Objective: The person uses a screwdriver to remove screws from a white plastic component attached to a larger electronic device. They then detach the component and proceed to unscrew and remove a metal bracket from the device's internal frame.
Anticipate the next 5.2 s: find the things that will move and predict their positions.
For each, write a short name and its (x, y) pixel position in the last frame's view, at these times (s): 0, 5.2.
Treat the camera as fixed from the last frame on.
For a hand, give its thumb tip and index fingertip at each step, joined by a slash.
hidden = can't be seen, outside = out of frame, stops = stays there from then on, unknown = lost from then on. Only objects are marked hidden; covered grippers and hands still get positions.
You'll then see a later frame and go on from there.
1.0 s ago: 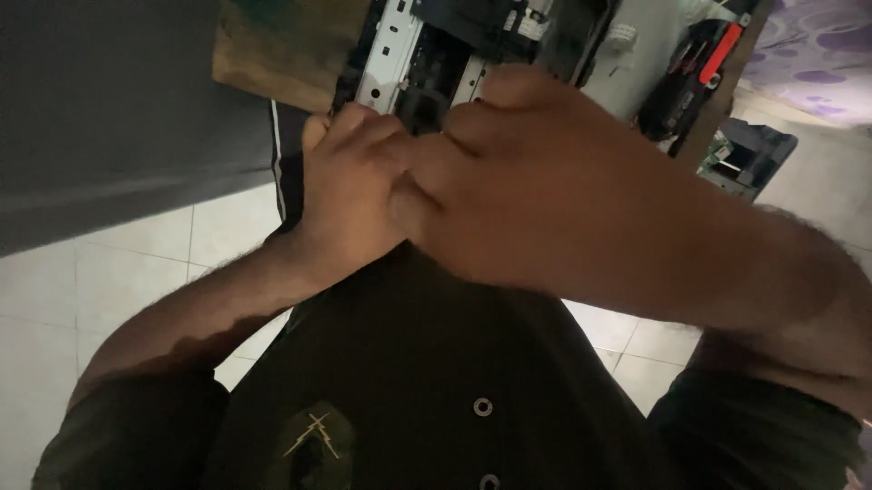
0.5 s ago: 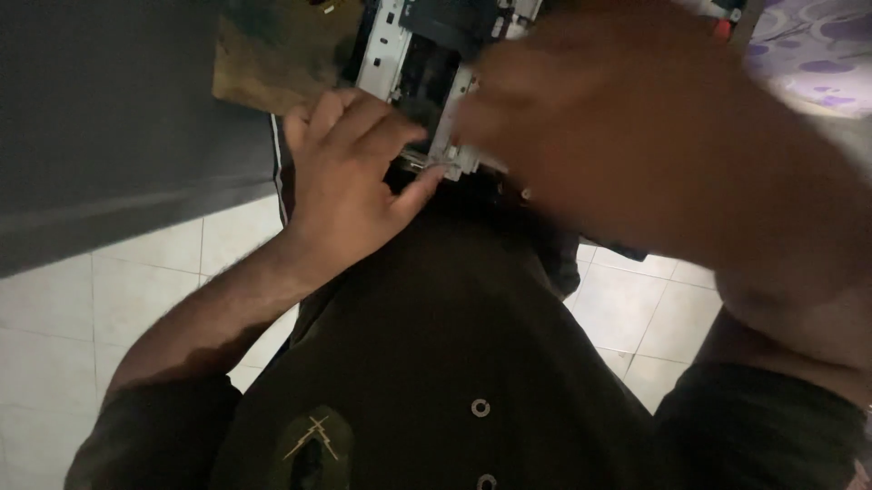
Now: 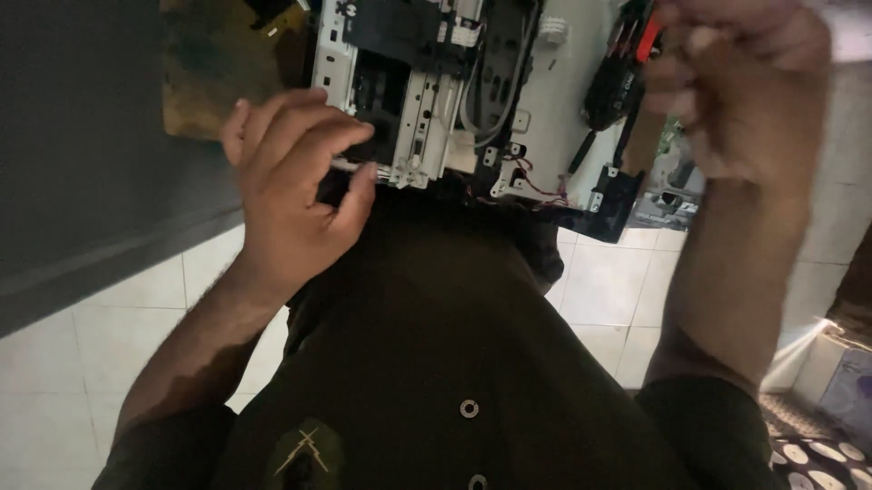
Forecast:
left hand: (373, 160)/(368, 139) (441, 162)/(408, 158)

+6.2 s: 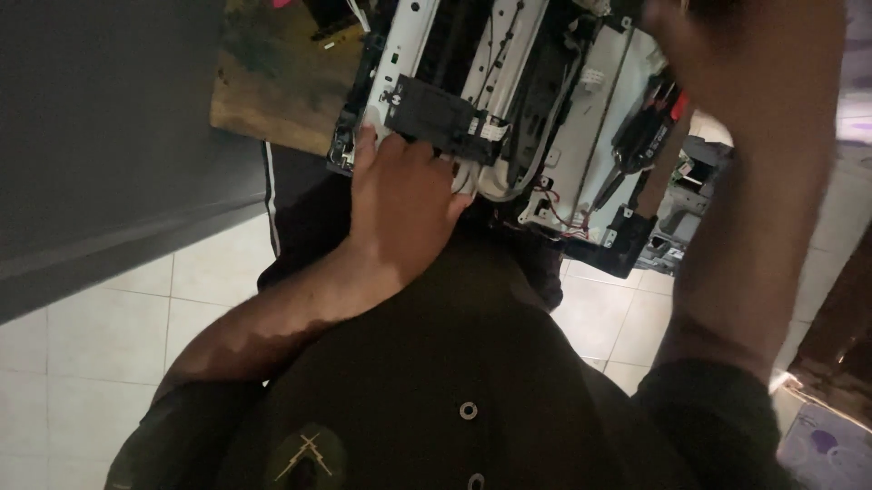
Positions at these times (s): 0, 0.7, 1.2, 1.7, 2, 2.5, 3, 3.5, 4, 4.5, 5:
black and red multi-bit screwdriver: (646, 129) (665, 104) (757, 106) (757, 170) (744, 237) (681, 245) (630, 182) (596, 157) (567, 131) (547, 94) (538, 67)
black plastic cover: (436, 117) (463, 126) (462, 132) (438, 113) (438, 113) (438, 113) (458, 134) (454, 131) (451, 129) (448, 133) (443, 134)
left hand: (471, 203)/(441, 190) (447, 159)/(470, 94) (470, 171)/(492, 109) (586, 272)/(595, 200) (566, 248)/(560, 242) (523, 202)/(526, 205) (436, 163)/(463, 87) (435, 155)/(455, 98) (433, 152)/(456, 96) (431, 140)/(444, 119) (424, 152)/(445, 113)
right hand: (659, 5)/outside (627, 122)/(695, 76) (738, 144)/(806, 78) (695, 198)/outside (661, 266)/(748, 191) (582, 264)/(585, 196) (539, 173)/(551, 145) (509, 155)/(522, 130) (484, 145)/(492, 117) (457, 129)/(469, 96) (479, 92)/(479, 96)

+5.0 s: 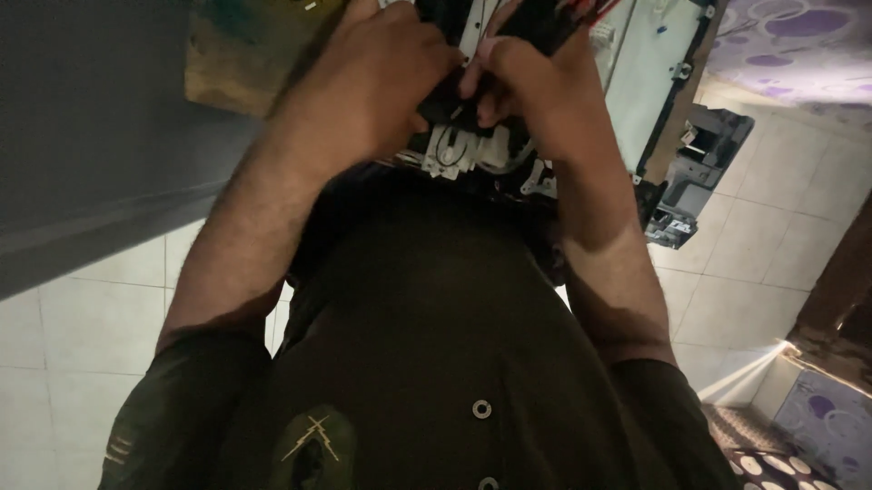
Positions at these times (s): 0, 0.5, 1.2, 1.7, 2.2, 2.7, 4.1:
black and red multi-bit screwdriver: (548, 19) (556, 14) (650, 85) (643, 85) (638, 93) (634, 93) (786, 213)
black plastic cover: (443, 103) (447, 102) (452, 102) (451, 101) (454, 97) (454, 96) (458, 84)
left hand: (423, 124)/(444, 79) (423, 123)/(452, 70) (421, 125)/(451, 72) (424, 124)/(455, 71) (427, 121)/(463, 61) (427, 125)/(464, 63) (449, 128)/(492, 33)
right hand: (482, 50)/(483, 55) (497, 40)/(493, 40) (551, 90)/(559, 80) (545, 85)/(557, 75) (548, 86)/(564, 66) (542, 81)/(556, 70) (735, 126)/(741, 147)

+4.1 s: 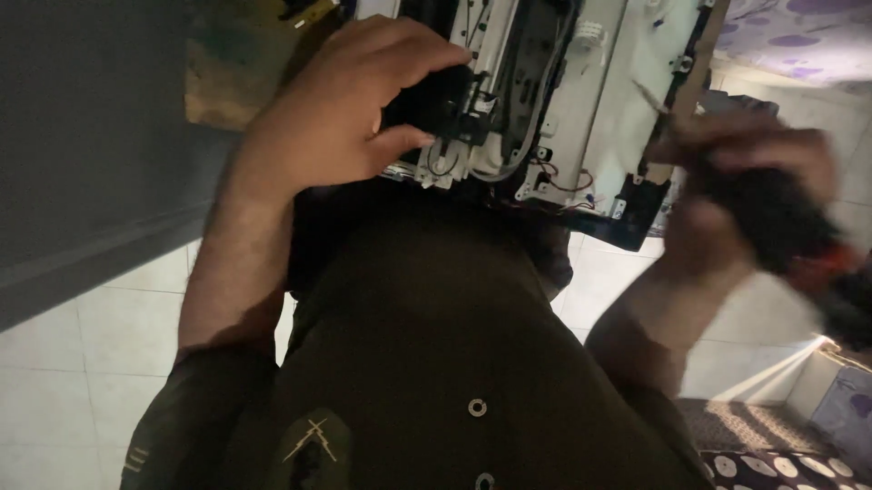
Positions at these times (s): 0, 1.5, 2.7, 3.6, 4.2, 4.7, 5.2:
black and red multi-bit screwdriver: (777, 225) (842, 115) (578, 14) (566, 23) (546, 28) (546, 35) (551, 19)
black plastic cover: (436, 103) (636, 156) stops
left hand: (433, 145)/(467, 51) (466, 138)/(473, 92) (492, 130)/(476, 139) (495, 132)/(475, 135) (488, 135)/(473, 145) (487, 127)/(474, 142) (489, 125)/(477, 133)
right hand: (720, 135)/(728, 156) (869, 125)/(803, 99) (527, 39)/(552, 3) (515, 62)/(560, 75) (504, 64)/(541, 68) (499, 65)/(535, 53) (512, 44)/(531, 24)

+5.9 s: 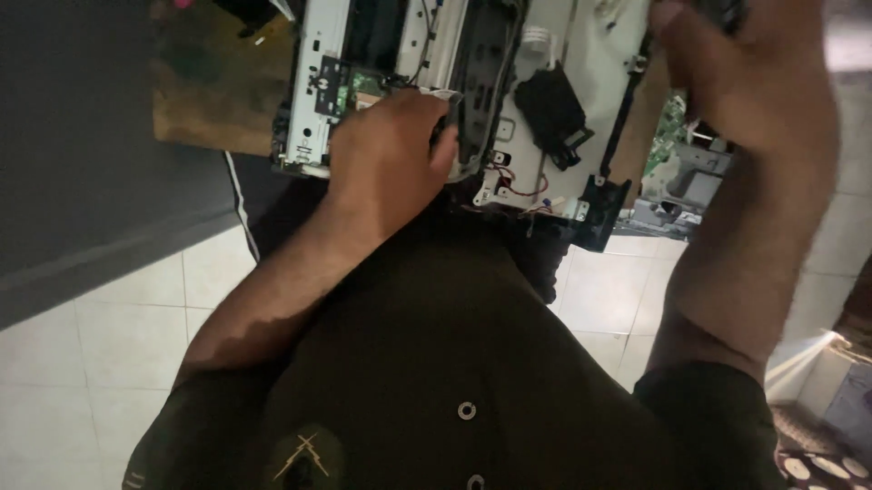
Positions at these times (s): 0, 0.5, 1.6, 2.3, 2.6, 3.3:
black and red multi-bit screwdriver: (715, 14) (608, 31) stops
left hand: (452, 129)/(438, 125) (445, 132)/(434, 139) (449, 138)/(428, 149) (413, 125)/(410, 134) (414, 119)/(415, 136) (402, 128)/(411, 148)
right hand: (666, 10)/(677, 7) (574, 64)/(621, 65) (457, 80)/(479, 105) (444, 84)/(465, 99) (444, 87)/(465, 107) (417, 88)/(451, 112)

